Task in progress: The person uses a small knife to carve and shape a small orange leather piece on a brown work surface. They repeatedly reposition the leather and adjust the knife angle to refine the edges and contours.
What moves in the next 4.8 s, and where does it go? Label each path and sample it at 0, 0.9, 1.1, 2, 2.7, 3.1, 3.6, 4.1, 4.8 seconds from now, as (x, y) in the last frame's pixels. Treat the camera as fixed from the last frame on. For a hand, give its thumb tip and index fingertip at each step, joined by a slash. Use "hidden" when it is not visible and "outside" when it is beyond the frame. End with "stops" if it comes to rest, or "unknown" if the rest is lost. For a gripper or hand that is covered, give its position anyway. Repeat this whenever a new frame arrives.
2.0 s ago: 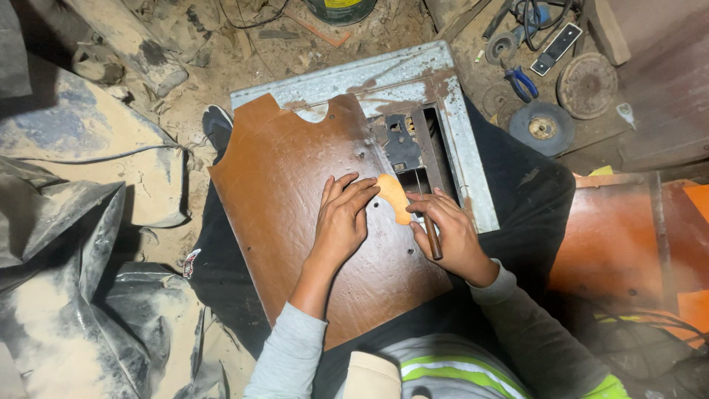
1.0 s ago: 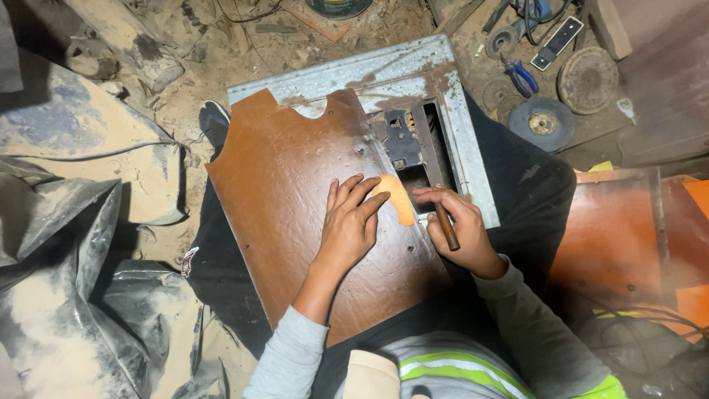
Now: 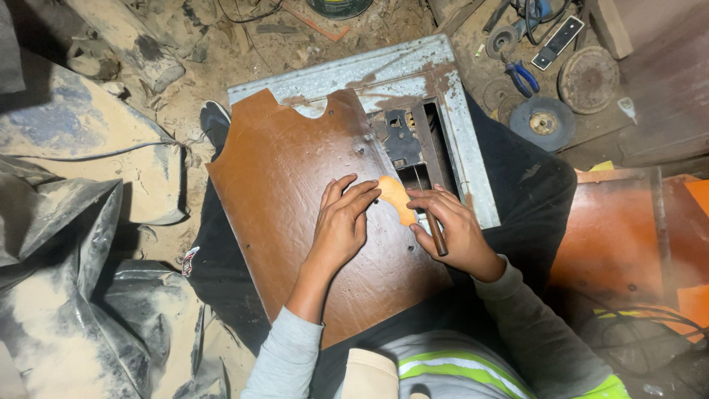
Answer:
wooden-handled knife tool: (434, 229) (434, 228) (457, 214) (435, 141) (430, 142) (456, 181) (471, 242) (437, 268) (423, 142)
left hand: (360, 209)/(378, 192) (379, 217)/(384, 196) (397, 215)/(387, 199) (405, 220)/(397, 200) (404, 220)/(398, 202) (409, 220)/(398, 197) (395, 211)/(395, 196) (405, 214)/(396, 207) (417, 216)/(403, 198)
right hand: (412, 226)/(412, 206) (412, 226)/(412, 205) (434, 208)/(424, 186) (405, 143)/(406, 155) (402, 145)/(404, 160) (433, 162)/(423, 181) (451, 225)/(439, 231) (423, 254)/(420, 248) (404, 159)/(403, 162)

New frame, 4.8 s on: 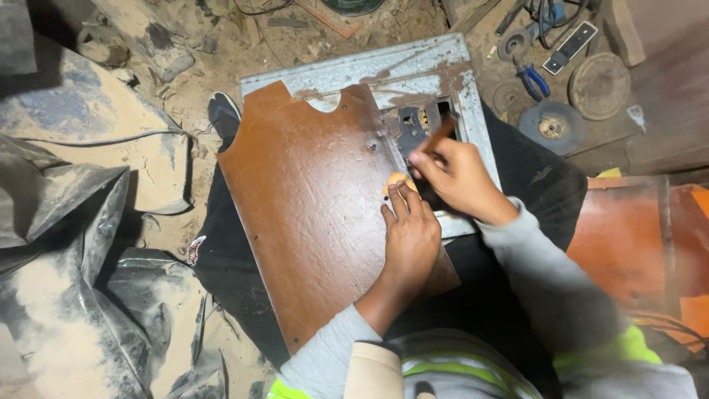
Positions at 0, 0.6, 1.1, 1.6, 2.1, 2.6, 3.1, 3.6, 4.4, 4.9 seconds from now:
small curved orange piece: (404, 185) (404, 185) (404, 185) (404, 185) (404, 185) (404, 185) (404, 185) (365, 195) (304, 191) (342, 154)
wooden-handled knife tool: (434, 141) (393, 134) (446, 130) (422, 167) (408, 167) (390, 190) (494, 180) (495, 200) (467, 220) (463, 221)
left hand: (424, 215)/(410, 196) (425, 217)/(412, 203) (420, 219)/(402, 191) (422, 223)/(380, 175) (421, 226)/(383, 179) (422, 226)/(379, 178) (412, 211)/(387, 169) (356, 208)/(349, 180) (296, 194)/(306, 190) (337, 160)/(338, 151)
right hand: (414, 157)/(413, 160) (380, 153)/(392, 156) (426, 152)/(429, 152) (408, 187)/(416, 188) (399, 192)/(404, 185) (390, 198)/(387, 194) (464, 179)/(459, 177) (473, 191)/(467, 188) (453, 197)/(448, 195) (450, 198)/(445, 195)

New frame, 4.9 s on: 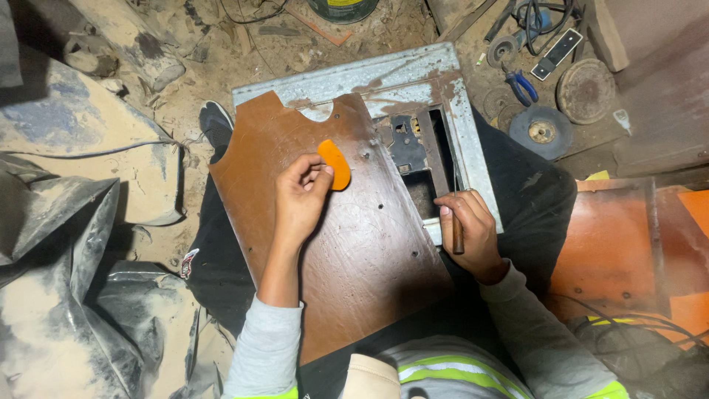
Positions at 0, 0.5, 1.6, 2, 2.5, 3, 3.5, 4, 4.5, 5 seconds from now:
small curved orange piece: (336, 164) (362, 146) (377, 144) (378, 147) (379, 150) (379, 150) (379, 150) (387, 158) stops
wooden-handled knife tool: (458, 227) (457, 228) (454, 230) (454, 231) (455, 231) (446, 249) (446, 276) (465, 207) stops
left hand: (331, 168)/(332, 160) (352, 148)/(355, 137) (372, 166)/(371, 145) (378, 171)/(371, 148) (340, 161)/(339, 132) (262, 186)/(229, 171) (267, 234)/(237, 218) (381, 172)/(380, 150) (389, 179)/(386, 163) (333, 151)/(333, 133)
right hand: (445, 205)/(439, 202) (445, 205)/(440, 202) (444, 208)/(437, 204) (445, 208)/(438, 204) (446, 208)/(437, 204) (434, 230)/(425, 226) (427, 264)/(418, 263) (453, 188)/(445, 182) (450, 194)/(443, 187) (451, 194)/(443, 187)

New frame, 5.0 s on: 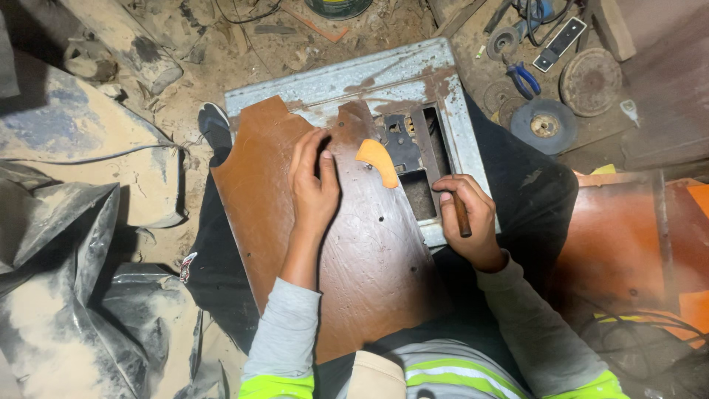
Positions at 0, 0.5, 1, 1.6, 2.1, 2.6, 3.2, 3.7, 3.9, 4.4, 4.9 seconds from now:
wooden-handled knife tool: (461, 211) (460, 209) (459, 210) (465, 167) (429, 112) (411, 99) (417, 113) (412, 97) (413, 97) (416, 108) (453, 173)
left hand: (328, 152)/(327, 134) (387, 185)/(366, 150) (393, 189)/(380, 157) (386, 180)/(382, 158) stops
right hand: (447, 193)/(439, 187) (447, 193)/(438, 187) (445, 193)/(437, 187) (446, 158)/(441, 154) (399, 116)/(397, 114) (378, 104)/(380, 109) (388, 119)/(393, 131) (380, 107)/(373, 118) (381, 106)/(374, 117) (386, 116)/(387, 126) (426, 168)/(419, 175)

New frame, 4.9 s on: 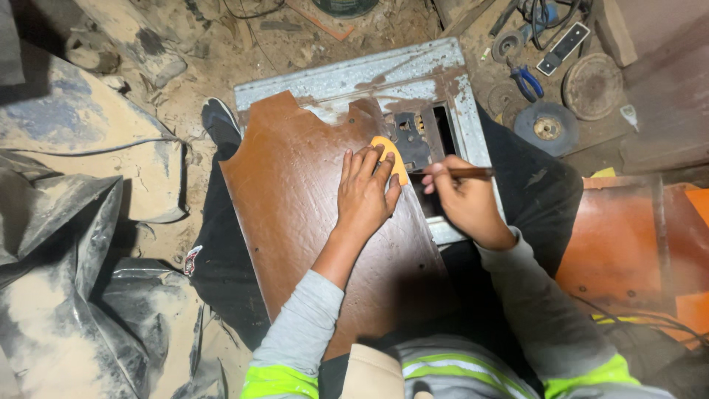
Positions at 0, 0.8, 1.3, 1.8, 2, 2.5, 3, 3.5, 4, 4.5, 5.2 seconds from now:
wooden-handled knife tool: (460, 172) (447, 195) (445, 194) (442, 215) (436, 215) (444, 206) (435, 111) (372, 94) (376, 92) (433, 59) (415, 165)
left hand: (397, 180)/(392, 157) (396, 179)/(391, 155) (396, 178)/(391, 155) (390, 172)/(390, 158) (395, 174)/(391, 160) (396, 175)/(393, 158) (412, 171)/(399, 157) (414, 170)/(400, 154) (414, 170)/(399, 157) (404, 180)/(395, 157) (406, 185)/(353, 136)
right hand: (433, 166)/(425, 174) (426, 176)/(419, 176) (426, 175)/(415, 181) (417, 203)/(411, 196) (412, 202)/(406, 195) (422, 193)/(416, 190) (416, 109)/(412, 105) (356, 119)/(360, 126) (357, 115)/(365, 123) (411, 78)/(415, 77) (394, 170)/(389, 163)

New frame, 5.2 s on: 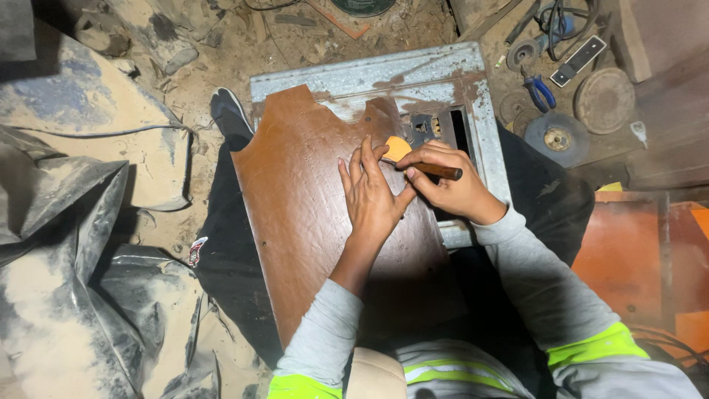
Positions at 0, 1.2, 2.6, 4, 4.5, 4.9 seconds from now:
wooden-handled knife tool: (429, 168) (425, 176) (441, 163) (450, 144) (413, 128) (397, 129)
left hand: (416, 188)/(367, 135) (414, 185)/(373, 140) (415, 185)/(377, 145) stops
right hand: (407, 172)/(402, 165) (409, 178)/(402, 171) (421, 155)/(416, 143) (425, 153)/(425, 150) (402, 152)/(415, 152) (394, 153)/(403, 148)

